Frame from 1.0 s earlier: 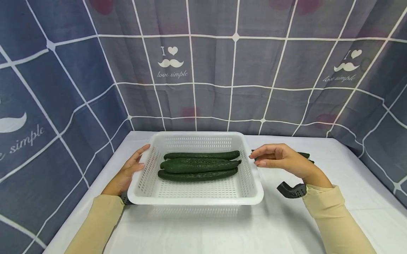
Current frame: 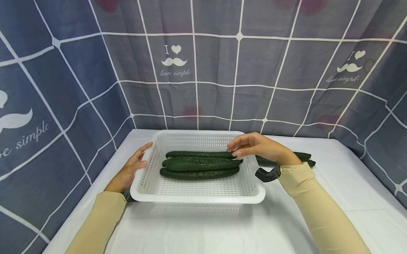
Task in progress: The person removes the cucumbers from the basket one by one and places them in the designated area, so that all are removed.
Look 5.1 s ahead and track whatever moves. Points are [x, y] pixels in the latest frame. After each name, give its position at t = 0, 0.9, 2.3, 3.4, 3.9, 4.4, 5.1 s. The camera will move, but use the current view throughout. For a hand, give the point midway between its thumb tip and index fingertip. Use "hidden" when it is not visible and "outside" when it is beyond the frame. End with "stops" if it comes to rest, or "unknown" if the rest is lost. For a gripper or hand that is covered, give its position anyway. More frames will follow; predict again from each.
thick dark green cucumber: [201, 163] [201, 163] [201, 163] [200, 161] [200, 162] [199, 158] [199, 150]
right hand: [231, 152] [215, 150] [204, 157] [207, 167] [207, 166] [204, 158] [202, 148]

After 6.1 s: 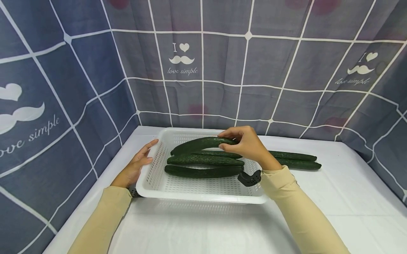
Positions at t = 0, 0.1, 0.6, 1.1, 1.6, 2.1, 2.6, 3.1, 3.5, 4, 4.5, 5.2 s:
thick dark green cucumber: [209, 143] [210, 142] [223, 142] [237, 145] [252, 147] [261, 154] [269, 156] [275, 158] [281, 158] [291, 158] [298, 158] [298, 161]
right hand: [218, 143] [220, 143] [237, 143] [251, 147] [267, 150] [275, 156] [284, 159] [288, 160] [294, 160] [303, 160] [312, 160] [311, 164]

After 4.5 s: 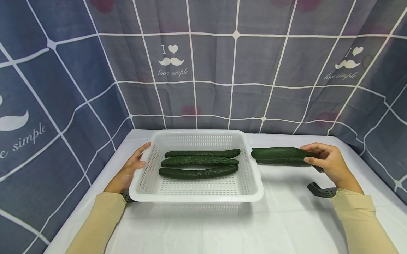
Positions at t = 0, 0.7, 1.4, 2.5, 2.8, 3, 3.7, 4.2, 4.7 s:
thick dark green cucumber: [291, 154] [290, 157] [288, 161] [287, 164] [286, 165] stops
right hand: [304, 156] [304, 160] [293, 163] [290, 166] [289, 167] [289, 168] [289, 168] [288, 162] [282, 165]

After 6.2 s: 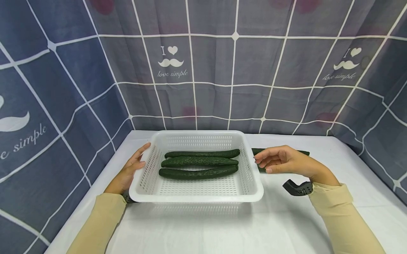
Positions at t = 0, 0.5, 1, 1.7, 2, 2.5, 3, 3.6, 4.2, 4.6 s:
right hand: [262, 167] [246, 161] [231, 159] [215, 155] [210, 156] [203, 156] [200, 162] [202, 170] [203, 176] [202, 175]

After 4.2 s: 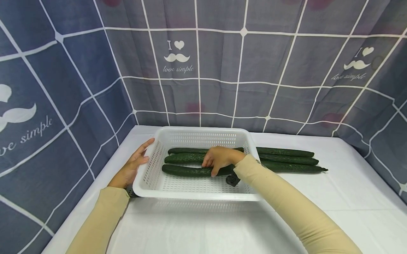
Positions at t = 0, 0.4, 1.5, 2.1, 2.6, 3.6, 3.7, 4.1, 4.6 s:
slender dark green cucumber: [201, 171] [201, 172] [202, 157] [202, 154] [209, 150] [225, 152] [228, 152] [237, 156] [251, 161]
right hand: [206, 174] [205, 173] [203, 157] [208, 154] [216, 152] [239, 152] [243, 153] [252, 158] [265, 163]

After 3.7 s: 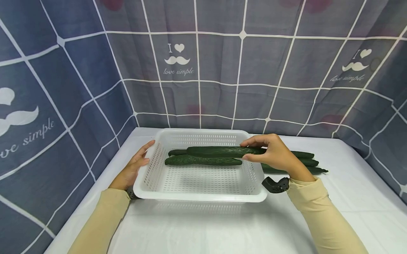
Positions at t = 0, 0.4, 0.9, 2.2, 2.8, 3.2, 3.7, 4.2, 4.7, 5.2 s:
slender dark green cucumber: [227, 152] [236, 156] [250, 161] [270, 166] [279, 167] [287, 168] [297, 168] [300, 170] [297, 174] [294, 176]
right hand: [242, 153] [251, 158] [264, 163] [284, 168] [295, 169] [304, 170] [315, 171] [318, 174] [308, 177] [302, 178]

